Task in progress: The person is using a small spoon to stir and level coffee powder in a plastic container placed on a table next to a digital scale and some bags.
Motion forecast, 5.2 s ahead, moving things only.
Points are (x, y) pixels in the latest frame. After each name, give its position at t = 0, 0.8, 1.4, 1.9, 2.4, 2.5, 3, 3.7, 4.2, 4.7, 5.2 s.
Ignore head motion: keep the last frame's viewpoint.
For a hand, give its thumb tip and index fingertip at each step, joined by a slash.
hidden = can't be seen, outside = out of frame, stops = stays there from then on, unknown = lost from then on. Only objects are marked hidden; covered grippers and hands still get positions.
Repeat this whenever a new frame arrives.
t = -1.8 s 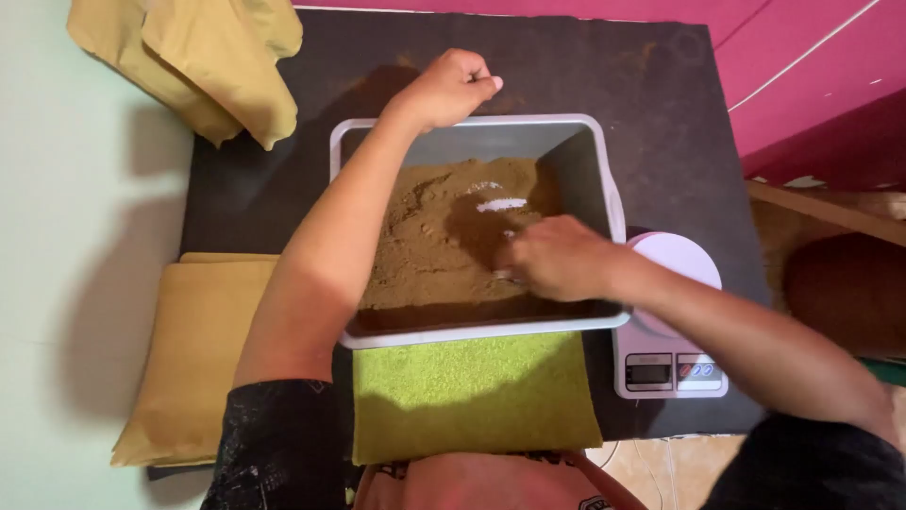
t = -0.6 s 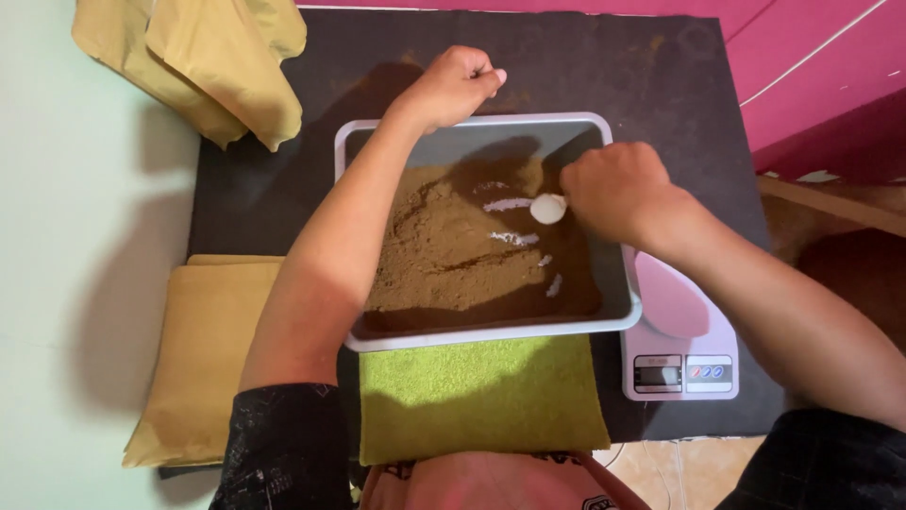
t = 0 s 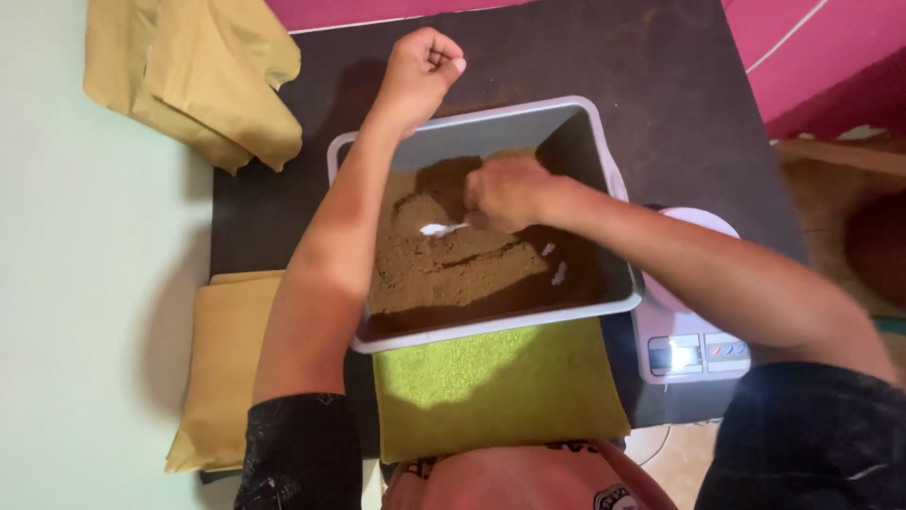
small white plastic spoon: (447, 228) (481, 223) (518, 205) (502, 190) (511, 197) (517, 195) (516, 189) (529, 184) (501, 207) (532, 231) (526, 224)
left hand: (460, 61)/(459, 59) (478, 76)/(469, 83) (476, 79)/(469, 87) (479, 81)/(470, 89) (480, 81)/(468, 90) (479, 78)/(468, 88) (479, 81)/(468, 91) stops
right hand: (465, 219)/(494, 228) (486, 212)/(519, 214) (523, 170)/(520, 183) (510, 181)/(527, 179) (507, 162)/(526, 173) (525, 184)/(554, 172) (530, 158)/(532, 166) (547, 165)/(567, 168) (528, 211)/(517, 210) (562, 209)/(544, 225) (564, 201)/(527, 227)

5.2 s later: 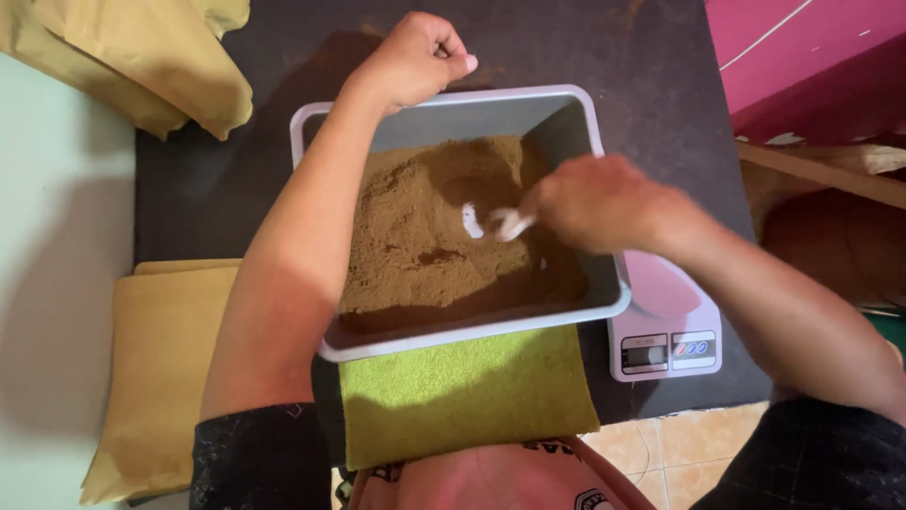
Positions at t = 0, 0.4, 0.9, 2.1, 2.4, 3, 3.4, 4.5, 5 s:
small white plastic spoon: (515, 224) (490, 199) (468, 191) (500, 178) (497, 188) (467, 188) (465, 164) stops
right hand: (560, 203)/(515, 226) (522, 200)/(525, 218) (483, 187)/(472, 199) (523, 146)/(525, 159) (512, 163)/(529, 168) (476, 166)/(497, 166) (479, 149)/(502, 143) stops

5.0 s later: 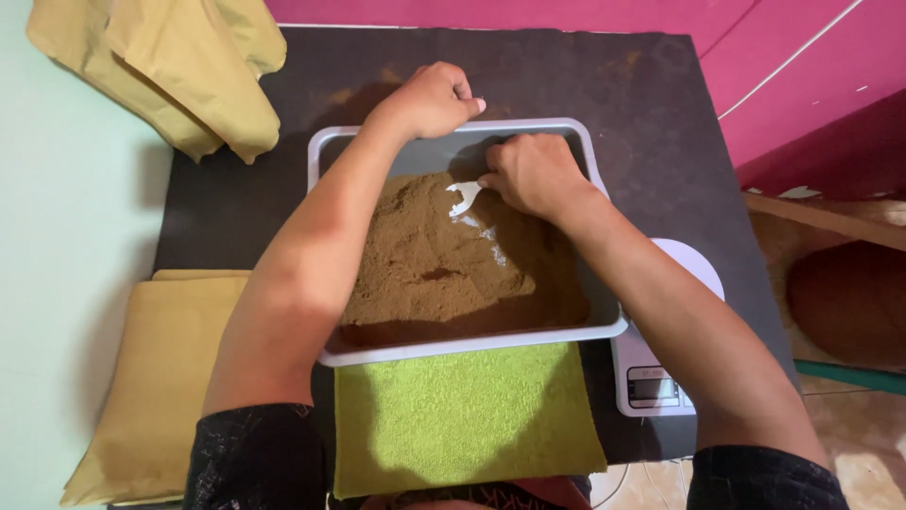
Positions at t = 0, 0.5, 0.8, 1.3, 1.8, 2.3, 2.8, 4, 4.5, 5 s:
small white plastic spoon: (469, 193) (469, 193) (475, 217) (467, 209) (478, 221) (460, 274) (376, 306) (405, 280) (464, 222) (436, 245)
left hand: (484, 102)/(466, 113) (485, 102)/(468, 113) (482, 92)/(459, 106) (466, 90)/(463, 99) (467, 96)/(469, 101) (465, 96)/(466, 102) (468, 97)/(468, 101) (465, 96)/(467, 101) stops
right hand: (483, 180)/(507, 173) (483, 181)/(505, 170) (496, 190)/(509, 198) (489, 189)/(518, 188) (511, 199)/(520, 216) (490, 256)/(509, 266) (426, 279)/(417, 291) (422, 266)/(441, 268) (487, 209)/(490, 223) (444, 258)/(459, 268)

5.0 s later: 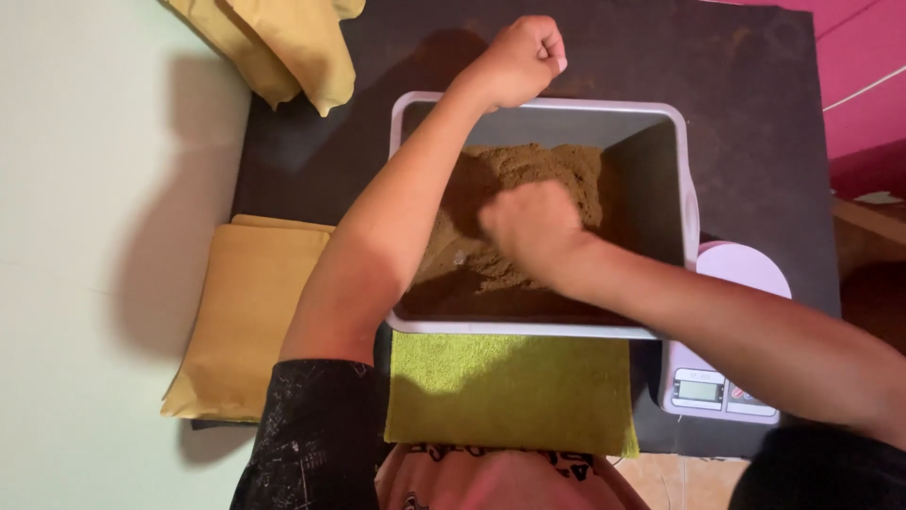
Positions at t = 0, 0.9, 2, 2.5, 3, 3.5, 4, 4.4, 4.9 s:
small white plastic spoon: (514, 219) (453, 265) (433, 258) (456, 238) (458, 221) (461, 178) (448, 156) (470, 153) (563, 139)
right hand: (515, 231)/(530, 243) (503, 234)/(484, 266) (479, 235)/(471, 256) (496, 225)/(487, 232) (527, 219)/(471, 223) (482, 201)/(485, 196) (467, 164)/(457, 162) (506, 151)/(504, 164) (614, 168)/(599, 167)

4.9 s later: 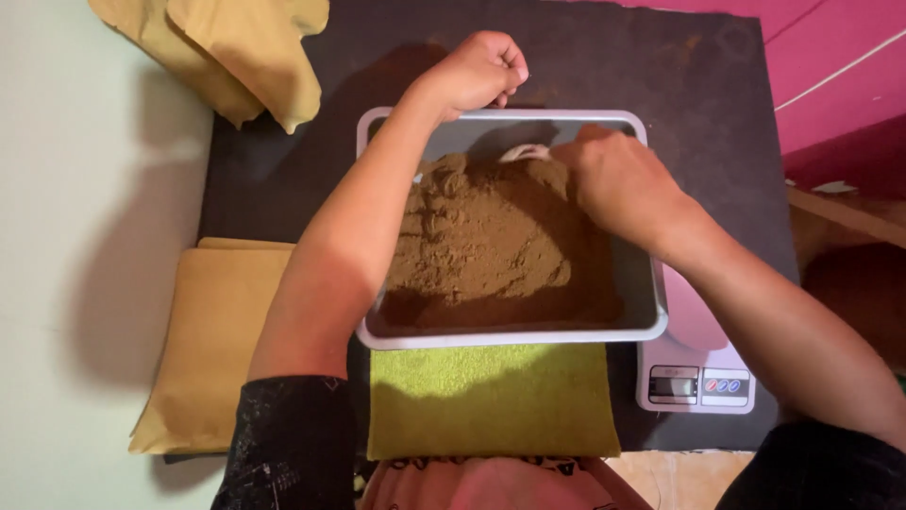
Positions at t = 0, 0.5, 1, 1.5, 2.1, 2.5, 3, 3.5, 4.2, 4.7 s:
small white plastic spoon: (534, 152) (527, 204) (572, 208) (505, 248) (512, 242) (557, 262) (486, 272) (478, 207) (528, 189) (546, 171)
right hand: (585, 178)/(570, 178) (543, 215)/(550, 235) (621, 198)/(614, 214) (553, 232)/(548, 253) (548, 239)/(550, 261) (593, 236)/(611, 254) (525, 240)/(514, 270) (518, 195)/(520, 209) (547, 176)/(550, 185) (569, 162)/(589, 188)

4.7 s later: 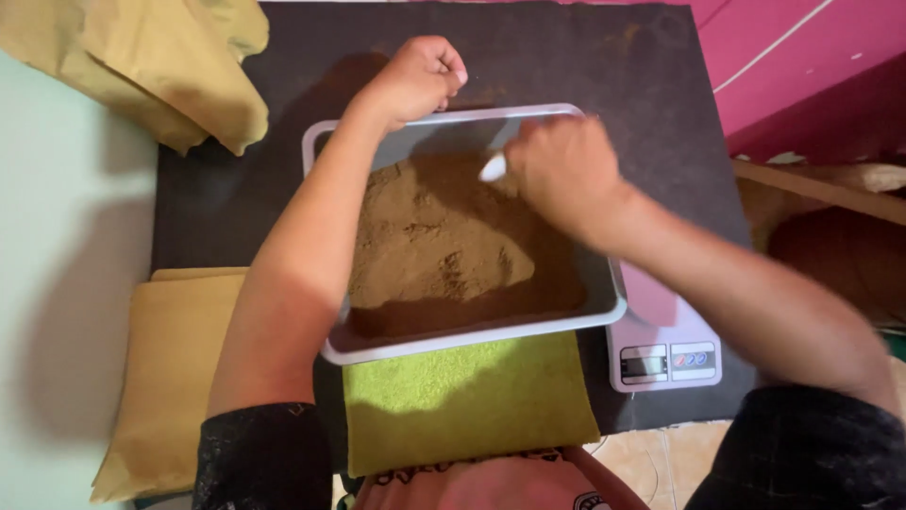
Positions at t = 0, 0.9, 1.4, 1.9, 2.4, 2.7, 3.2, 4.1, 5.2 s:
small white plastic spoon: (497, 167) (543, 242) (541, 189) (506, 183) (472, 178) (423, 220) (432, 210) (444, 201) (445, 201)
left hand: (461, 78)/(461, 79) (461, 76)/(463, 83) (458, 76)/(461, 81) (459, 74)/(459, 81) (458, 77)/(462, 81) (468, 88)/(465, 89) (509, 90)/(471, 113) (477, 72)/(469, 79) (469, 66)/(462, 85)
right hand: (518, 156)/(540, 180) (556, 201)/(561, 219) (568, 167)/(565, 181) (468, 166)/(474, 179) (478, 172)/(494, 191) (451, 214)/(453, 213) (446, 204)/(456, 202) (476, 167)/(492, 159) (475, 153)/(491, 163)

